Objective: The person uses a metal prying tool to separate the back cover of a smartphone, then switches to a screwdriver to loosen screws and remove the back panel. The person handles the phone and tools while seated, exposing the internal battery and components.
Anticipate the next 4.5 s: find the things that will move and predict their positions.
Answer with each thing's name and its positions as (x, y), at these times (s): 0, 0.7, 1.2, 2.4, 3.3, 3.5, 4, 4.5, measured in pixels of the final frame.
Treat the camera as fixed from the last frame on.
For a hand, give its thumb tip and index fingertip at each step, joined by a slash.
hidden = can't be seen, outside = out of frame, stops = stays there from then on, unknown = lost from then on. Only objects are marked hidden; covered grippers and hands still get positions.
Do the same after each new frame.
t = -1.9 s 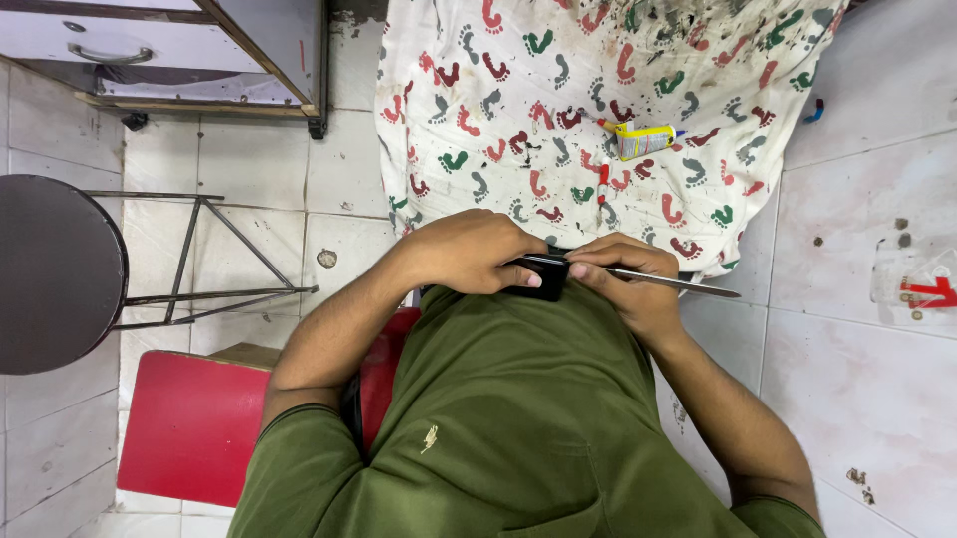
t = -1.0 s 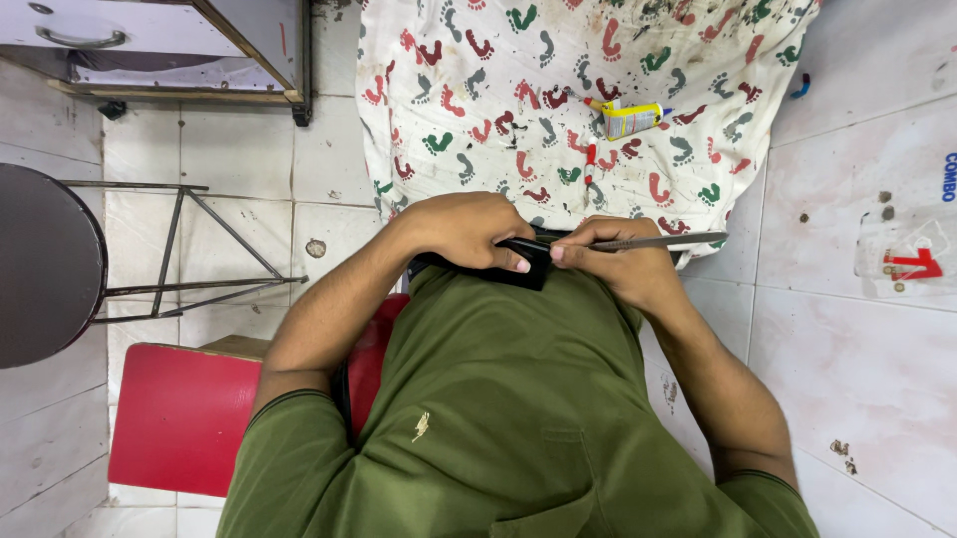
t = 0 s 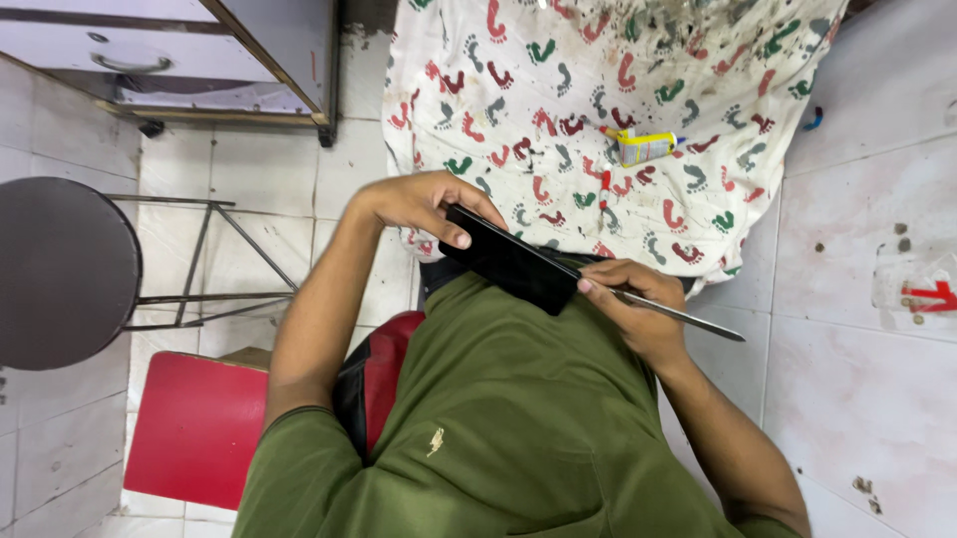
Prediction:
black smartphone: (510, 262) (535, 255) (535, 257) stops
metal prying tool: (658, 308) (665, 304) (664, 292) (640, 325) (646, 277) (625, 314) (648, 276) (632, 300)
left hand: (469, 250)/(503, 233) (515, 235)/(531, 222) (520, 243)/(534, 227) (528, 243)/(538, 229) (530, 251)/(543, 231) (532, 252)/(547, 233) (532, 255)/(546, 236) (529, 234)/(543, 205)
right hand: (588, 290)/(593, 285) (592, 280)/(592, 271) (591, 279)/(586, 272) (585, 277)/(590, 273) (574, 261)/(569, 250) (568, 270)/(576, 262) (574, 261)/(570, 256) (568, 261)/(574, 248)

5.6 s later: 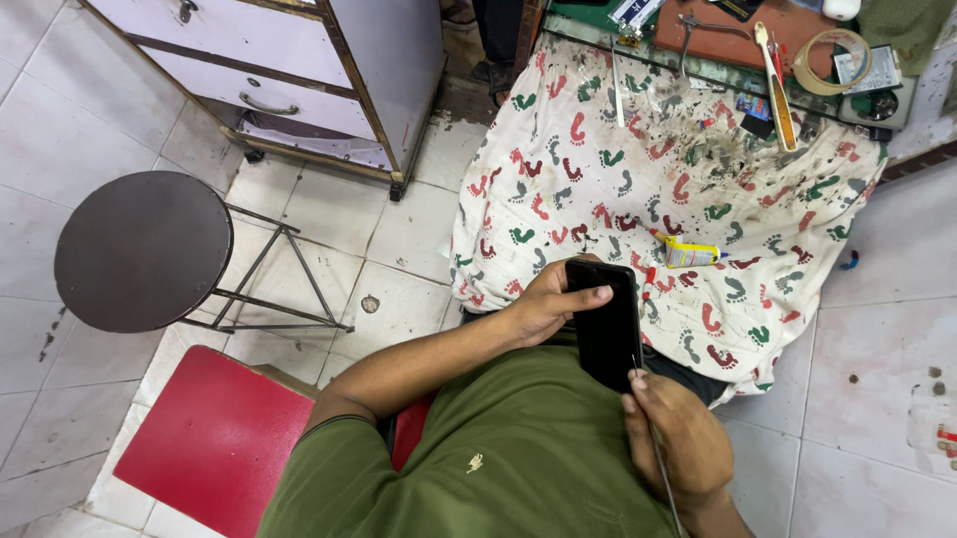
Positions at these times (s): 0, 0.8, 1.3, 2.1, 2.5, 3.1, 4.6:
black smartphone: (606, 324) (596, 315) (593, 309) (601, 311) (600, 318) (605, 330) (598, 327)
metal prying tool: (658, 453) (691, 375) (673, 380) (663, 394) (671, 389) (714, 355) (713, 406)
left hand: (605, 293)/(613, 284) (577, 272)/(578, 267) (583, 281)/(579, 276) (594, 290)/(592, 287) (596, 300)/(582, 294) (604, 304)/(581, 300) (617, 328)/(595, 313)
right hand: (630, 395)/(642, 384) (638, 336)/(646, 324) (632, 324)/(642, 320) (629, 329)/(640, 327) (636, 330)/(648, 328) (660, 330)/(659, 318) (663, 352)/(676, 346)

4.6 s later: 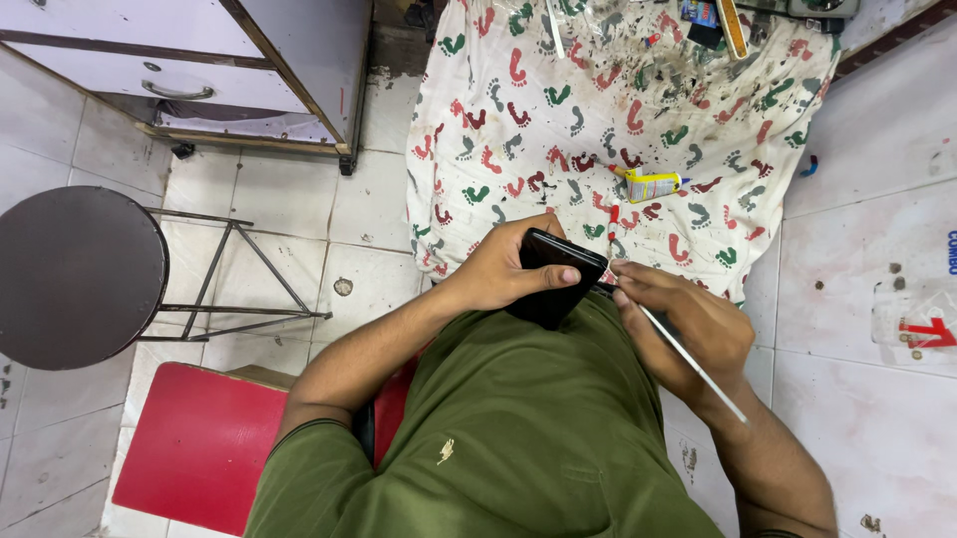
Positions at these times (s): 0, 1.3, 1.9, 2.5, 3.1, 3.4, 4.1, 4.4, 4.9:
black smartphone: (555, 279) (549, 279) (555, 294) (564, 311) (566, 325) (566, 324) (571, 330) (570, 326) (564, 303)
metal prying tool: (677, 347) (684, 291) (689, 339) (680, 314) (688, 310) (663, 354) (689, 316) (665, 369) (724, 328)
left hand: (574, 277)/(551, 264) (590, 285)/(573, 265) (579, 315)/(570, 286) (577, 335)/(566, 301) (574, 355)/(569, 323) (575, 349)/(573, 319) (575, 357)/(574, 325) (575, 352)/(575, 320) (575, 326)/(566, 296)
right hand: (623, 297)/(635, 290) (614, 266)/(613, 250) (631, 308)/(637, 306) (620, 307)/(616, 300) (626, 325)/(620, 324) (620, 340)/(622, 325) (626, 329)/(624, 328) (616, 344)/(616, 330) (665, 302)/(669, 302)

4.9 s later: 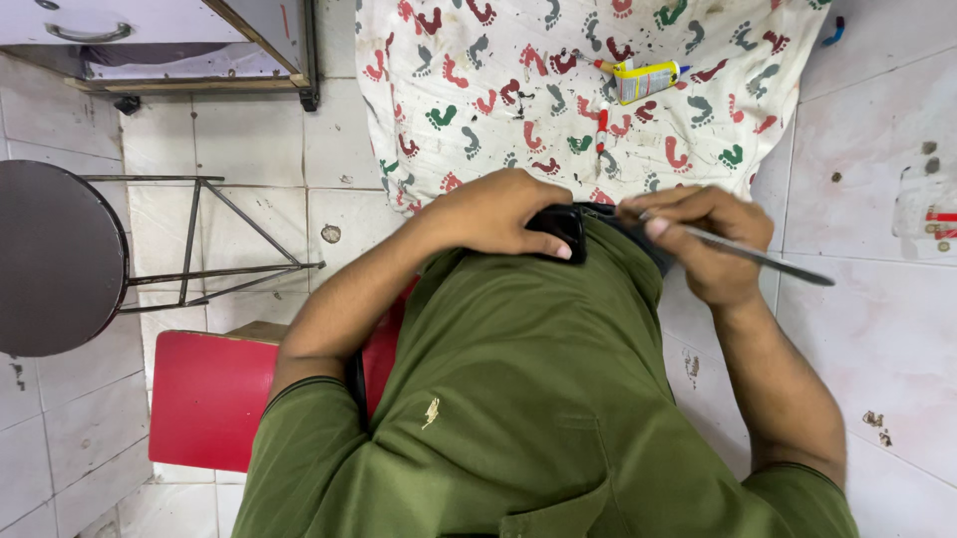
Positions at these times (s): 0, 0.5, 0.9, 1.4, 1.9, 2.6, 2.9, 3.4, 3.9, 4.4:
black smartphone: (547, 232) (497, 168) (524, 155) (530, 153) (534, 171) (540, 177) (535, 175) (539, 169) stops
metal prying tool: (725, 244) (578, 171) hidden hidden hidden hidden hidden hidden hidden hidden
black phone back frame: hidden (493, 150) (519, 142) (525, 142) (529, 157) (535, 162) (530, 161) (538, 157) stops
left hand: (560, 256)/(549, 222) (451, 78)/(528, 82) (454, 82)/(534, 79) (456, 86)/(549, 78) (461, 87)/(560, 86) (477, 86)/(558, 103) (471, 89)/(555, 106) (486, 104)/(547, 96) (481, 103)/(551, 97) (476, 99)/(547, 95)
right hand: (657, 220)/(662, 220) (583, 191)/(613, 174) (521, 236)/(563, 163) (524, 232)/(586, 159) (570, 190)/(592, 168) (535, 187)/(533, 155) (532, 191)/(531, 157) (539, 174)/(534, 159) (538, 180)/(537, 178) (537, 179)/(531, 169)

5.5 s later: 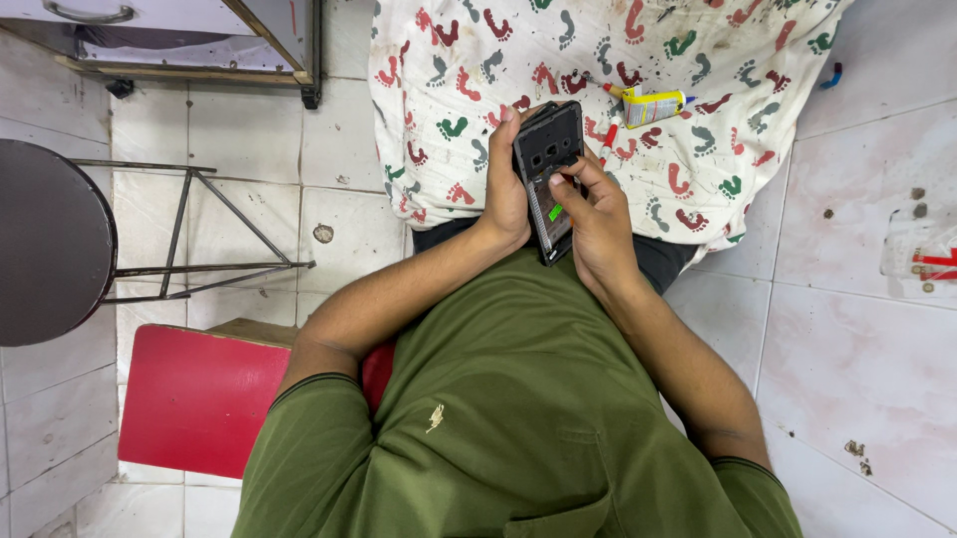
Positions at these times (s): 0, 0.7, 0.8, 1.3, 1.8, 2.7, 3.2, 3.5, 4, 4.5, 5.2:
black smartphone: (549, 182) (554, 183) (554, 183) (555, 184) (532, 168) (526, 190) (540, 213) (544, 215) (560, 231) (574, 243) (574, 224)
black phone back frame: (552, 172) (557, 174) (557, 174) (557, 175) (529, 161) (625, 171) stops
left hand: (503, 113)/(562, 119) (515, 119)/(573, 114) (514, 120)/(572, 115) (516, 124)/(570, 118) (472, 102)/(542, 117) (485, 126)/(522, 85) (527, 160)/(543, 132) (533, 166)/(549, 140) (548, 161)/(601, 166) (545, 138)/(620, 180) (542, 152)/(604, 144)
right hand: (550, 182)/(544, 178) (548, 186)/(544, 171) (548, 187)/(544, 170) (549, 191)/(542, 171) (519, 238)/(563, 154) (541, 294)/(570, 210) (536, 285)/(559, 211) (530, 282)/(541, 222) (532, 270)/(557, 221) (572, 225)/(571, 170) (563, 211)/(621, 137)

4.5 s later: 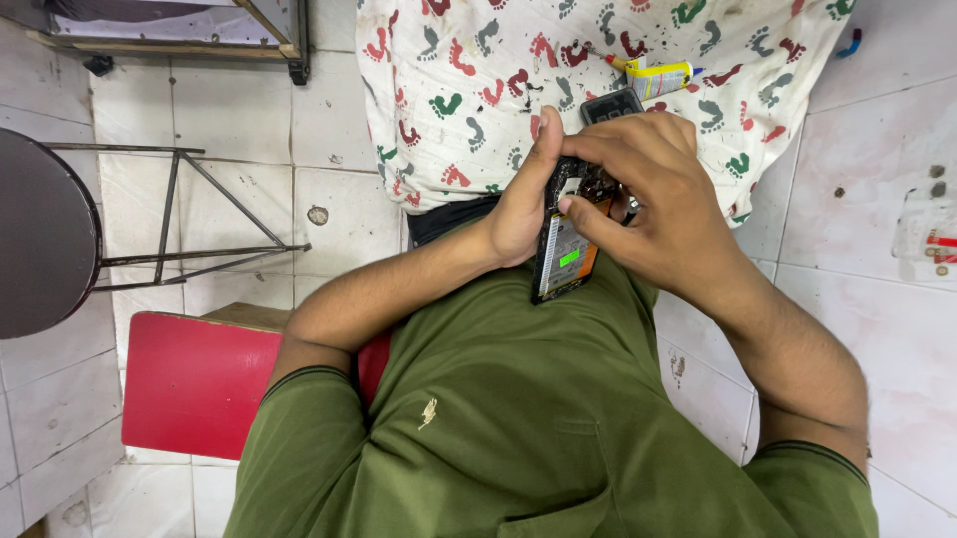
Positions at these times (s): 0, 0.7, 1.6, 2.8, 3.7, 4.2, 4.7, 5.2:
black smartphone: (571, 227) (571, 206) (551, 224) (563, 220) (554, 223) (544, 209) (525, 191) (514, 182)
black phone back frame: (615, 114) (615, 114) (615, 114) (615, 114) (615, 114) (615, 114) (614, 136) (603, 154)
left hand: (540, 113)/(622, 157) (537, 129)/(604, 119) (549, 193)/(552, 186) (590, 154)/(575, 165) (579, 157)/(570, 171) (532, 120)/(555, 111) (492, 93)/(552, 86) (482, 83)/(552, 68)
right hand: (569, 208)/(568, 149) (559, 193)/(622, 112) (564, 204)/(607, 144) (588, 224)/(588, 216) (584, 224)/(583, 216) (600, 184)/(614, 153) (611, 180)/(634, 138) (634, 215)/(595, 178)

